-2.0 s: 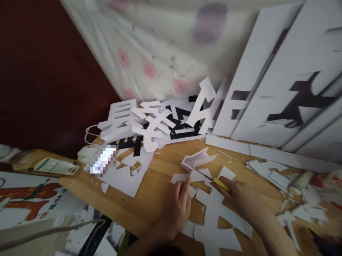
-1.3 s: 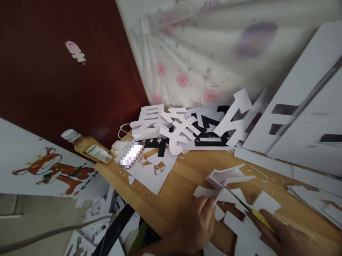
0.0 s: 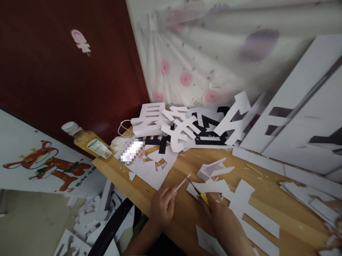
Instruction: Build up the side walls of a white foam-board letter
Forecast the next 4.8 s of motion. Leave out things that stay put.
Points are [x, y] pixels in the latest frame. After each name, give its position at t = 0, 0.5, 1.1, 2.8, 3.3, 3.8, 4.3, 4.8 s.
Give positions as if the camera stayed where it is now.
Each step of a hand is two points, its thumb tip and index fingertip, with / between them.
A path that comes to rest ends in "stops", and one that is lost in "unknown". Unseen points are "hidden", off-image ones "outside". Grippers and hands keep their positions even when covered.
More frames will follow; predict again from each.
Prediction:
yellow utility knife: [204, 198] [196, 200] [195, 198] hidden outside stops
small white foam-board strip: [182, 183] [176, 183] [175, 183] [189, 176] [189, 179] [222, 179] [219, 178] [212, 176]
left hand: [173, 193]/[178, 186] [166, 189]/[173, 186] [166, 188]/[171, 187] [184, 164]/[186, 158] [186, 173]/[182, 173] [219, 173]/[217, 173] [218, 176]/[215, 173] [213, 176]/[211, 167]
right hand: [202, 198]/[203, 202] [196, 201]/[196, 206] [197, 199]/[196, 204] unknown

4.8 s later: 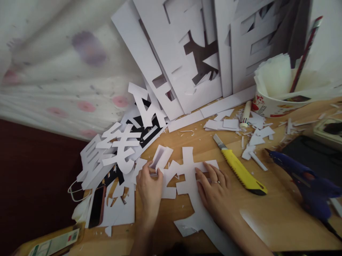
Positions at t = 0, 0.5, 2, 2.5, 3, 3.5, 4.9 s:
blue hot glue gun: [307, 182] [307, 182] [307, 182] [307, 182] [307, 182] [307, 192] [230, 216]
small white foam-board strip: [155, 171] [155, 173] [155, 173] [155, 174] hidden hidden [142, 169]
left hand: [156, 170]/[153, 163] [157, 169]/[154, 162] [157, 170]/[153, 163] [156, 170]/[153, 163] [155, 169]/[154, 162] [145, 167]/[150, 167] [136, 168]/[138, 174]
right hand: [201, 180]/[196, 170] [201, 180]/[196, 170] [201, 181]/[196, 170] [202, 183]/[197, 173] [341, 204]/outside [288, 181]/[297, 186] [218, 201]/[220, 202]

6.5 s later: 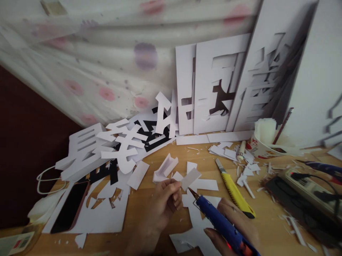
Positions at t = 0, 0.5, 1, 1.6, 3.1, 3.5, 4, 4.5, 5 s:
blue hot glue gun: [224, 226] [232, 223] [228, 225] [234, 223] [257, 207] [253, 206] [243, 198] [242, 198] [264, 239]
small white foam-board strip: [190, 178] [190, 179] [191, 180] [191, 181] [159, 172] [182, 184] [209, 205] [204, 198] [204, 184]
left hand: [183, 182]/[174, 189] [183, 182]/[170, 194] [184, 183]/[171, 194] [183, 185]/[171, 196] [156, 172]/[151, 176] [177, 181]/[170, 182] [206, 202]/[196, 200] [197, 196]/[190, 195] [193, 188]/[188, 189]
right hand: [204, 225]/[212, 220] [210, 220]/[221, 223] [209, 222]/[219, 223] [215, 218]/[224, 223] [228, 201]/[230, 199] [221, 199]/[222, 196] [213, 202]/[217, 198] [218, 196]/[219, 197] [222, 229]/[230, 226]

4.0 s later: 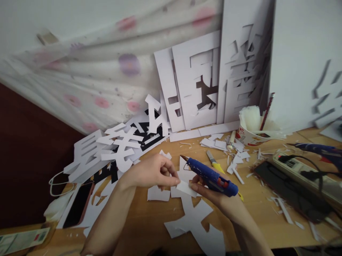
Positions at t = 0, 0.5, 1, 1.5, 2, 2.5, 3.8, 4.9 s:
blue hot glue gun: [211, 177] [209, 177] [217, 204] [215, 201] [217, 202] [218, 202] [223, 201] [220, 199]
small white foam-board strip: [186, 188] [182, 182] [181, 169] [183, 170] [183, 170] [182, 170] [174, 173] [172, 174]
left hand: [181, 185]/[175, 184] [174, 180]/[170, 181] [170, 174]/[168, 176] [172, 174]/[170, 175] [171, 175]/[170, 176] [171, 174]/[169, 176] [162, 176]/[161, 178] [160, 176]/[158, 178]
right hand: [189, 184]/[196, 182] [193, 178]/[197, 181] [191, 204]/[201, 202] [191, 198]/[201, 199] [192, 199]/[206, 205] [192, 198]/[208, 205] [199, 198]/[210, 203] [196, 193]/[211, 201]

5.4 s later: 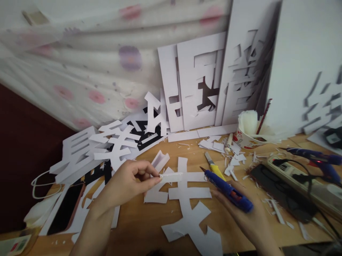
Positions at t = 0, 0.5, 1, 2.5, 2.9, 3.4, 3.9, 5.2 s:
blue hot glue gun: [228, 191] [262, 193] [268, 195] stops
small white foam-board strip: [171, 177] [165, 170] [153, 168] [155, 169] [161, 170] [159, 171] [157, 173] [157, 176]
left hand: [159, 178]/[155, 182] [156, 171]/[152, 174] [148, 167]/[143, 170] [151, 168]/[147, 170] [159, 170]/[154, 171] [156, 170]/[154, 173] [154, 171]/[152, 173] [154, 173]/[151, 174]
right hand: [212, 190]/[220, 194] [251, 190]/[260, 195] [243, 201]/[248, 196] [174, 193]/[173, 204] [175, 193]/[175, 204] stops

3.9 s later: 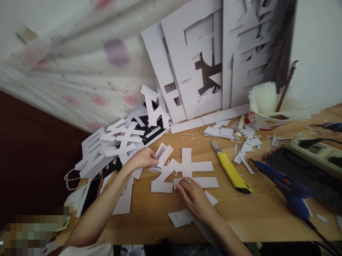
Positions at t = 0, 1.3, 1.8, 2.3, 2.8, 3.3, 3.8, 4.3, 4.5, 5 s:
small white foam-board strip: [159, 166] [160, 168] [160, 168] [158, 166] [158, 168] [159, 168] [159, 168] [161, 162] [162, 163] [153, 170]
left hand: [156, 164]/[155, 165] [157, 166]/[154, 167] [157, 166]/[154, 167] [155, 167]/[152, 169] [154, 168]/[151, 168] [155, 167]/[152, 168] [156, 168]/[152, 169] [166, 163]/[164, 165] [166, 160]/[164, 165] [161, 147]/[160, 155]
right hand: [177, 184]/[179, 195] [177, 185]/[180, 196] [177, 183]/[177, 190] [160, 157]/[158, 159] [160, 157]/[159, 159] [165, 163]/[158, 158] [170, 161]/[161, 157] [164, 157]/[165, 151] [166, 154]/[168, 150] [168, 151]/[172, 157]

